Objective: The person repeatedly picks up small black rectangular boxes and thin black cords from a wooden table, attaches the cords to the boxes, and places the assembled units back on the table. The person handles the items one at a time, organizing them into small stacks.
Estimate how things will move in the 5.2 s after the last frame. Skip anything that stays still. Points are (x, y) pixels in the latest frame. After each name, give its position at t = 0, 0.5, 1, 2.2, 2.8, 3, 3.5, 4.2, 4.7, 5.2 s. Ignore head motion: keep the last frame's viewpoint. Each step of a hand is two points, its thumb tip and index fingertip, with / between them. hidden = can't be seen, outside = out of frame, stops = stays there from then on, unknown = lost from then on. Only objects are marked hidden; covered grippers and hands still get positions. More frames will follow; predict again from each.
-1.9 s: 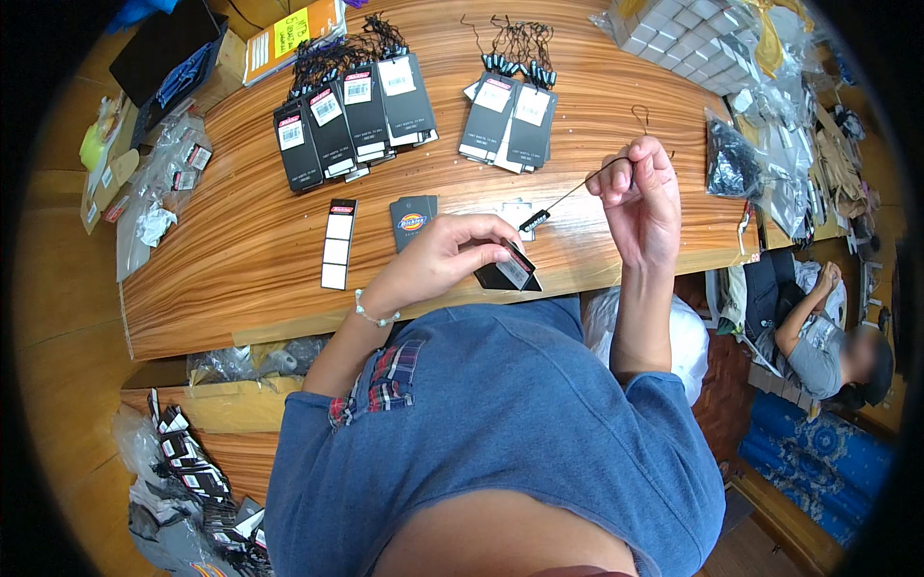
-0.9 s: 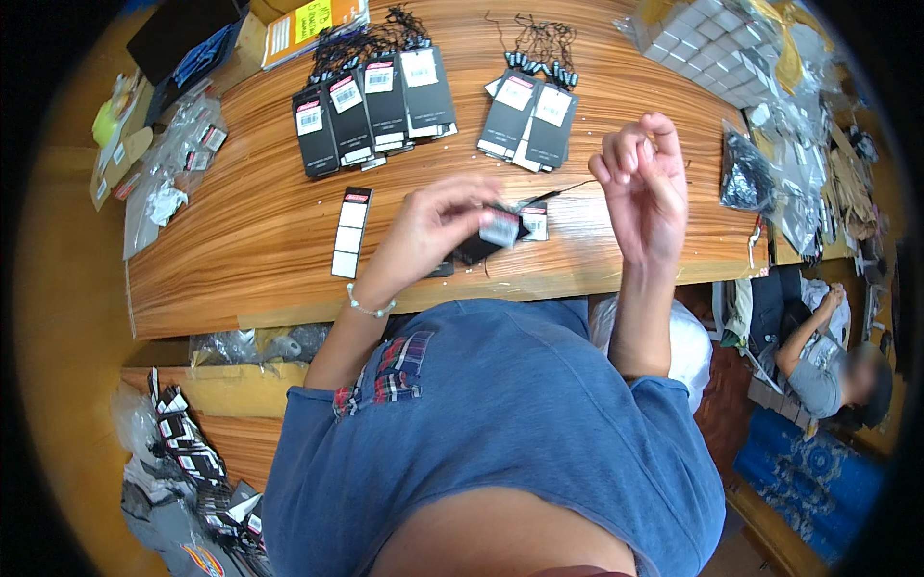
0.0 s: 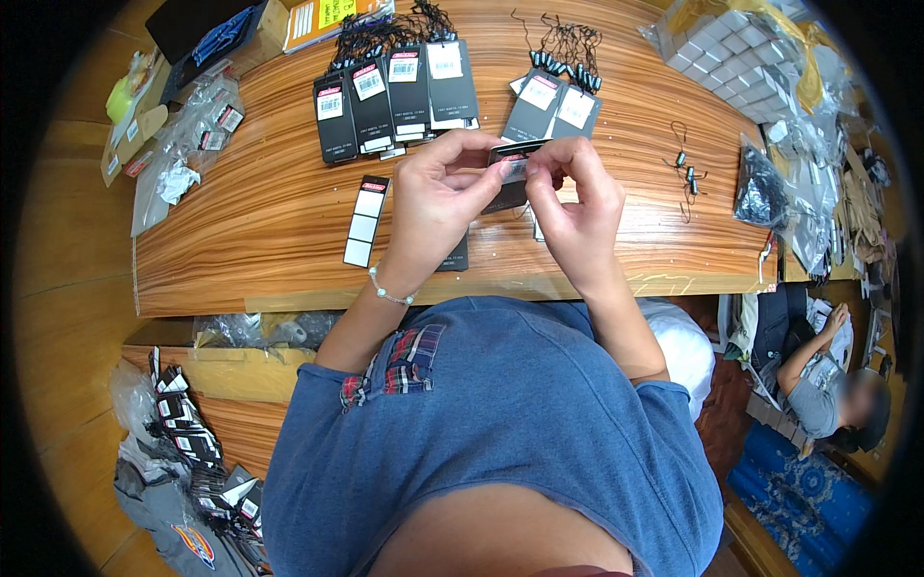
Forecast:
black cord with plastic seal: (536, 204) (522, 195) (509, 187) (564, 213) (464, 199) (487, 186) (491, 186) (485, 173) (534, 127) (515, 133)
black hang tag with barcode label: (508, 177) (511, 190) (471, 127) (548, 203) (475, 206) (476, 209) (477, 208) (469, 208) (516, 182) (510, 202)
narrow tag with white squares: (365, 221) (365, 221) (365, 221) (363, 222) (429, 178) (458, 176) (477, 156) (428, 138) (411, 141) (436, 175)
left hand: (505, 164)/(503, 141) (511, 169)/(509, 149) (503, 173)/(522, 154) (369, 208)/(369, 173) (429, 157)/(419, 135) (473, 158)/(467, 135) (483, 164)/(484, 139) (486, 164)/(492, 148) (462, 163)/(470, 152) (488, 172)/(473, 148)
right hand: (534, 167)/(540, 163) (531, 167)/(538, 168) (538, 152)/(530, 129) (627, 153)/(623, 127) (500, 160)/(501, 126) (505, 153)/(511, 124) (515, 149)/(526, 128) (517, 139)/(507, 124) (602, 94)/(587, 96) (592, 96)/(575, 98)

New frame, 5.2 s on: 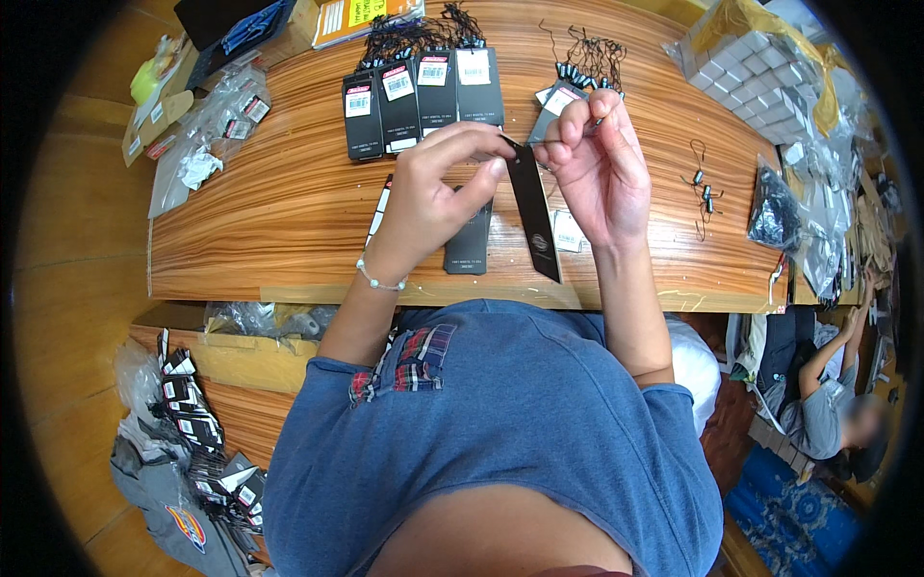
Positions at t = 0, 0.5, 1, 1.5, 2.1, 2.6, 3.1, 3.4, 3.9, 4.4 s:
black cord with plastic seal: (543, 143) (536, 171) (508, 158) (522, 168) (526, 176) (527, 188) (533, 189) (531, 179) (602, 137) (612, 164)
black hang tag with barcode label: (534, 209) (495, 176) (498, 178) (517, 211) (524, 216) (505, 218) (512, 217) (511, 226) (533, 208) (523, 203)
narrow tag with white squares: (468, 180) (489, 216) hidden hidden hidden hidden hidden hidden hidden hidden
left hand: (514, 179)/(500, 154) (509, 164)/(500, 149) (507, 166)/(500, 146) (516, 173)/(514, 157) (515, 176)/(516, 162) (516, 185)/(524, 172) (523, 185)/(528, 172) (529, 178)/(528, 148) (548, 193)/(554, 154) (543, 190)/(557, 160)
right hand: (618, 112)/(602, 112) (647, 112)/(633, 107) (598, 136)/(581, 129) (542, 171)/(546, 154) (540, 175)/(547, 161) (537, 186)/(543, 170) (544, 181)/(539, 171) (547, 181)/(533, 178) (603, 144)/(591, 139) (632, 151)/(621, 147)

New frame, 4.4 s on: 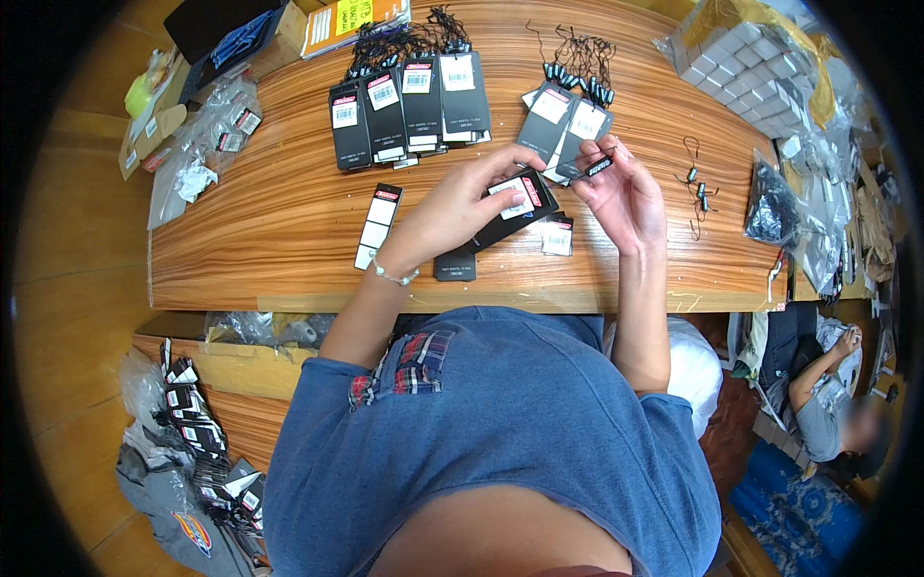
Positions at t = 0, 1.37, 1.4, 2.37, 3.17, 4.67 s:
black cord with plastic seal: (598, 166) (596, 86) (601, 84) (600, 94) hidden hidden
black hang tag with barcode label: (508, 209) (533, 141) (541, 137) (582, 142) stops
narrow tag with white squares: hidden (498, 167) (508, 164) (557, 167) hidden hidden
black hang tag with logo: (455, 257) (455, 257) (455, 257) (455, 257) (471, 235) (551, 222)
small white barcode label: (556, 237) (556, 237) (556, 237) (556, 237) (546, 249) (546, 219)
left hand: (528, 196)/(542, 165) (538, 125)/(545, 99) (545, 120)/(551, 94) (465, 227)/(463, 183) (461, 217)/(472, 189) (539, 205)/(548, 195)
right hand: (619, 152)/(607, 149) (675, 44)/(673, 33) (674, 34)/(672, 24) (602, 28)/(601, 23) (556, 241)/(566, 225) (622, 211)/(613, 200)

